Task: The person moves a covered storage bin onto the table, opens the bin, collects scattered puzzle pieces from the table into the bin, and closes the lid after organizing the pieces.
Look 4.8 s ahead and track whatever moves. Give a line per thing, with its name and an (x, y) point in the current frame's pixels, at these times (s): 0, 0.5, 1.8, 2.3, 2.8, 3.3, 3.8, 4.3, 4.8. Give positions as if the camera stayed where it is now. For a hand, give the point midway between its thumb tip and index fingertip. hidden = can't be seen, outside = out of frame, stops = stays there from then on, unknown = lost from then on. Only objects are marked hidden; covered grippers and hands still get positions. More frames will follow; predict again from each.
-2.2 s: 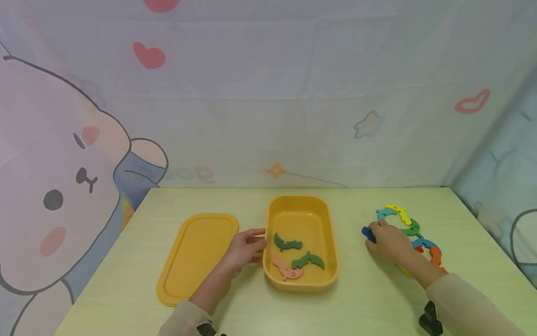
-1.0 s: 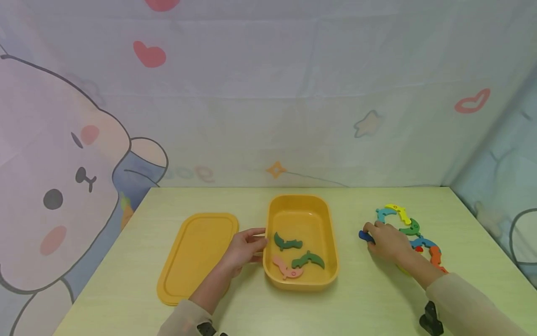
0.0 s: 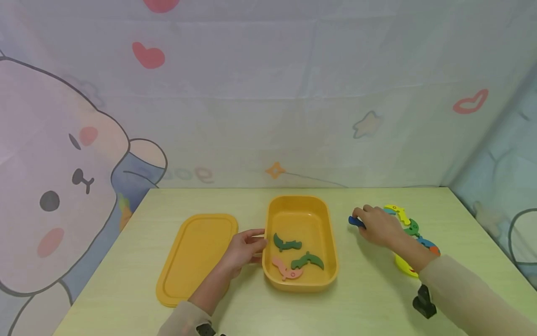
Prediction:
dark blue curved puzzle piece: (357, 222) (347, 218) (315, 221) (308, 232) (304, 239) (300, 243) (299, 250) (306, 249) (306, 249)
right hand: (349, 220) (341, 215) (311, 220) (304, 229) (299, 235) (296, 240) (294, 239) (298, 236) (309, 224)

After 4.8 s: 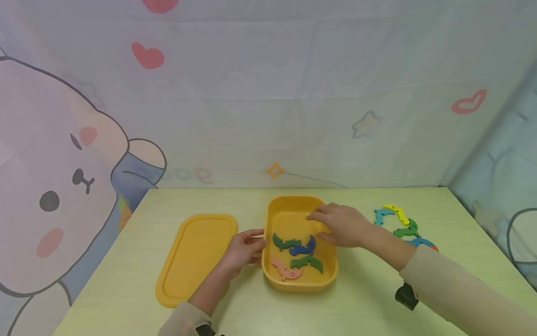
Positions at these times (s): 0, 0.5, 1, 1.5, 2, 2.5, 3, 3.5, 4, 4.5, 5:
right hand: (308, 224) (325, 220) (344, 224) (361, 234) (373, 245) (385, 252) (389, 254) (389, 257) (388, 256) (388, 256) (387, 251)

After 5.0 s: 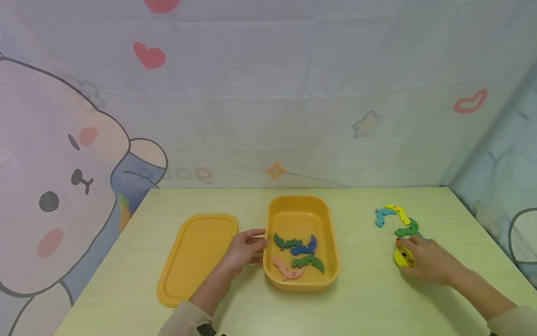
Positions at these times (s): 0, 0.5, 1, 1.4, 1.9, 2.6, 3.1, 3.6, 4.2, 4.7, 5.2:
yellow caterpillar face puzzle piece: (404, 256) (398, 243) (384, 233) (374, 226) (360, 220) (338, 212) (324, 210) (313, 214) (305, 216) (301, 219) (301, 222)
right hand: (388, 251) (384, 240) (371, 231) (363, 224) (350, 219) (330, 210) (315, 209) (305, 212) (298, 213) (295, 216) (295, 218)

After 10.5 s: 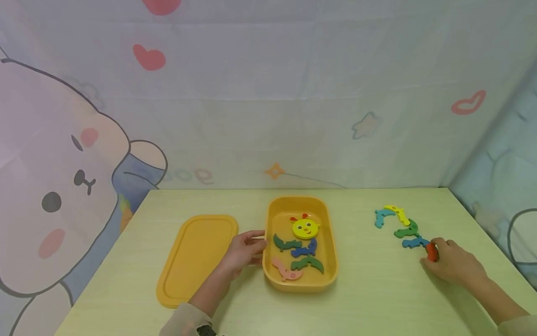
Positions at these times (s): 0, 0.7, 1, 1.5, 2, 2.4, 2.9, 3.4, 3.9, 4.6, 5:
orange curved puzzle piece: (432, 253) (430, 254) (429, 254) (427, 254) (425, 248) (419, 242) (407, 234) (388, 225) (368, 221) (344, 222) (329, 225)
right hand: (416, 247) (417, 247) (416, 247) (417, 250) (412, 246) (407, 240) (395, 233) (379, 224) (360, 220) (337, 220) (322, 224)

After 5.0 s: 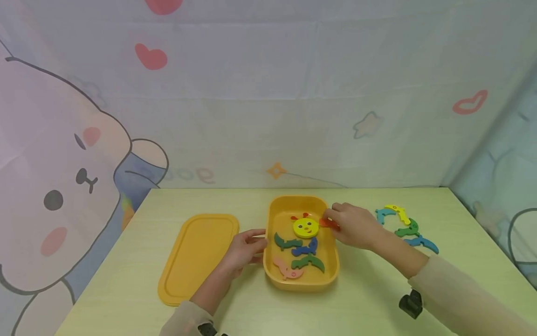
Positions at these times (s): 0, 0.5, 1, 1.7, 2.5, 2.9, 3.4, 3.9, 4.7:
orange curved puzzle piece: (330, 224) (317, 230) (307, 242) (299, 249) (309, 264) stops
right hand: (322, 223) (311, 230) (301, 241) (294, 248) (294, 244) (304, 242) (326, 237) (346, 230) (374, 231)

